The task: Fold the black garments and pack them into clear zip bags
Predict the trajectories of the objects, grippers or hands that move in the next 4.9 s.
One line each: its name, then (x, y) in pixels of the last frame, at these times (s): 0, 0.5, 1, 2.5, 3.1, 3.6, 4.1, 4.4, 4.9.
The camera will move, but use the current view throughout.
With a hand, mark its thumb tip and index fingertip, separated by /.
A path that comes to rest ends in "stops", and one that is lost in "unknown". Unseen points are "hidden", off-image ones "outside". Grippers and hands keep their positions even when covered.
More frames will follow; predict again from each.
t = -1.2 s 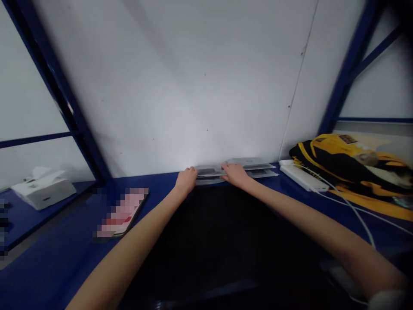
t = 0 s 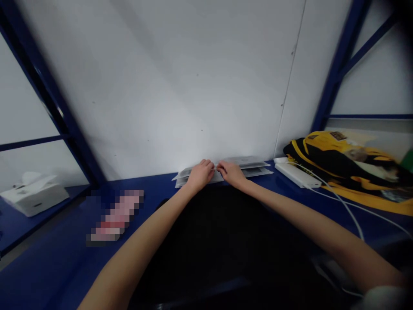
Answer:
frosted clear zip bag: (199, 172) (204, 168) (202, 170) (189, 178) (194, 182) (198, 177) stops
black garment: hidden hidden hidden (193, 179) (199, 170) (219, 184) (249, 206) stops
left hand: (214, 171)/(213, 171) (190, 171)/(190, 172) (178, 174)/(179, 174) (185, 181)/(186, 178) (182, 177)/(182, 177) (181, 182)/(183, 182) (184, 187)/(190, 182) (183, 186)/(190, 180) (185, 182)/(187, 180)
right hand: (219, 169)/(218, 170) (226, 164)/(224, 165) (227, 163)/(224, 164) (199, 180)/(195, 176) (208, 172)/(203, 169) unknown

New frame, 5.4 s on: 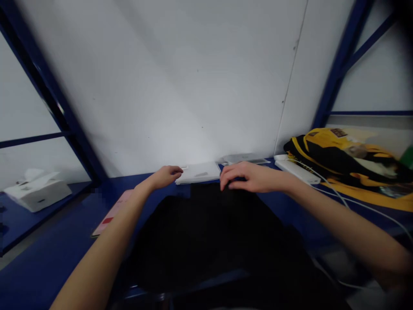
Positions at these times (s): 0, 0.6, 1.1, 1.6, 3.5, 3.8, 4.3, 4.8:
black garment: (229, 197) (215, 199) (212, 199) (203, 207) (211, 219) stops
left hand: (181, 174)/(183, 174) (191, 178)/(202, 178) (174, 197)/(182, 202) (152, 200)/(161, 200) (168, 248)/(174, 229) (169, 260)/(170, 224) (182, 222)/(177, 200) (200, 190)/(190, 179)
right hand: (230, 189)/(223, 194) (241, 202)/(234, 198) (239, 187)/(237, 189) (235, 179)/(238, 180) unknown

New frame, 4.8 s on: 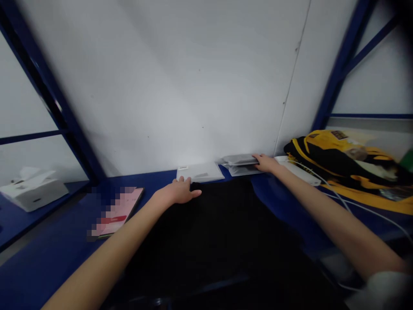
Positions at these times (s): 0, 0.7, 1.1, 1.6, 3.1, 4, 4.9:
frosted clear zip bag: (242, 159) (204, 153) (202, 168) (202, 168) (195, 173) (199, 172) (205, 170)
left hand: (201, 191)/(190, 179) (197, 188)/(190, 180) (196, 188)/(189, 182) (196, 186)/(189, 181) (203, 176)/(203, 177) (200, 175)/(198, 175) (181, 172)/(179, 172)
right hand: (255, 165)/(254, 156) (222, 158)/(218, 151) (216, 174)/(216, 166) (226, 170)/(223, 169) (210, 175)/(209, 175) (211, 174)/(212, 174) (226, 163)/(227, 164)

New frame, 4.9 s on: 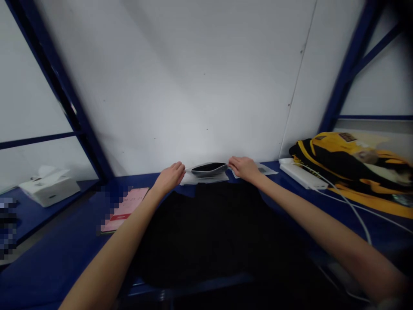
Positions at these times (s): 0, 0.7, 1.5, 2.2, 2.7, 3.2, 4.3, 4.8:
black garment: (209, 167) (203, 172) (208, 165) (233, 142) (254, 199) (255, 213) (222, 203) (220, 200)
left hand: (185, 172)/(183, 172) (189, 175)/(191, 172) (188, 171)/(189, 171) (184, 176)/(188, 173) (189, 182)/(191, 172) (194, 186)/(194, 179) (195, 187)/(199, 181) (188, 191)/(194, 183)
right hand: (229, 164)/(230, 165) (210, 176)/(206, 167) (215, 166)/(213, 164) (243, 144)/(241, 139) (265, 205)/(251, 196) (296, 224)/(279, 197) (251, 214)/(237, 197) (254, 205)/(250, 205)

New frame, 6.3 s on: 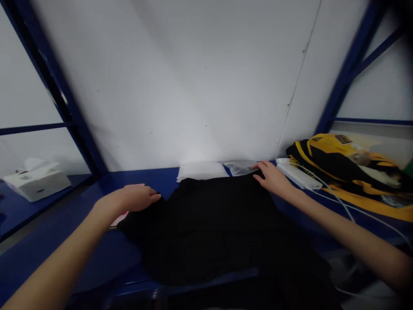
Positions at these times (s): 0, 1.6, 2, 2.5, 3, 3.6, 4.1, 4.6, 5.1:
frosted clear zip bag: (244, 167) (244, 167) (244, 167) (244, 167) (245, 163) (212, 150) (205, 167) (201, 170) (200, 170)
black garment: (208, 208) (218, 219) stops
left hand: (162, 195)/(160, 195) (147, 290)/(162, 261) (162, 256)/(163, 255) (172, 229)/(172, 216) (192, 189)/(189, 183) (190, 178)/(187, 178) (189, 178)/(183, 182) (199, 177)/(199, 174) (207, 177)/(207, 176)
right hand: (256, 176)/(253, 171) (318, 254)/(318, 251) (294, 244)/(292, 243) (266, 172)/(261, 166) (258, 167)/(254, 164) (226, 153)/(224, 149) (223, 173)/(223, 167) (218, 173)/(217, 173) (214, 177)/(211, 178)

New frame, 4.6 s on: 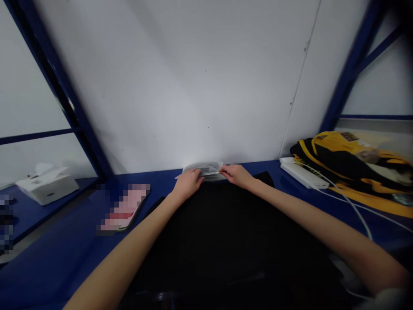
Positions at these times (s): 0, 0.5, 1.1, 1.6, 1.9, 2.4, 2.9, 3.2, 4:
black garment: hidden hidden hidden (208, 170) (207, 173) (206, 172) (235, 165) (264, 195) (257, 201)
left hand: (203, 178)/(202, 176) (211, 178)/(210, 178) (186, 168)/(185, 170) (191, 172)/(190, 172) (195, 174)/(196, 174) (194, 175)/(196, 172) (186, 175)/(188, 174) (185, 179)/(187, 176) (205, 176)/(205, 178)
right hand: (221, 174)/(220, 174) (217, 178)/(214, 179) (232, 160)/(231, 163) (223, 171)/(221, 171) (214, 178)/(209, 168) (213, 177)/(208, 171) (238, 172)/(238, 170) (274, 197)/(266, 187) (294, 207)/(279, 208)

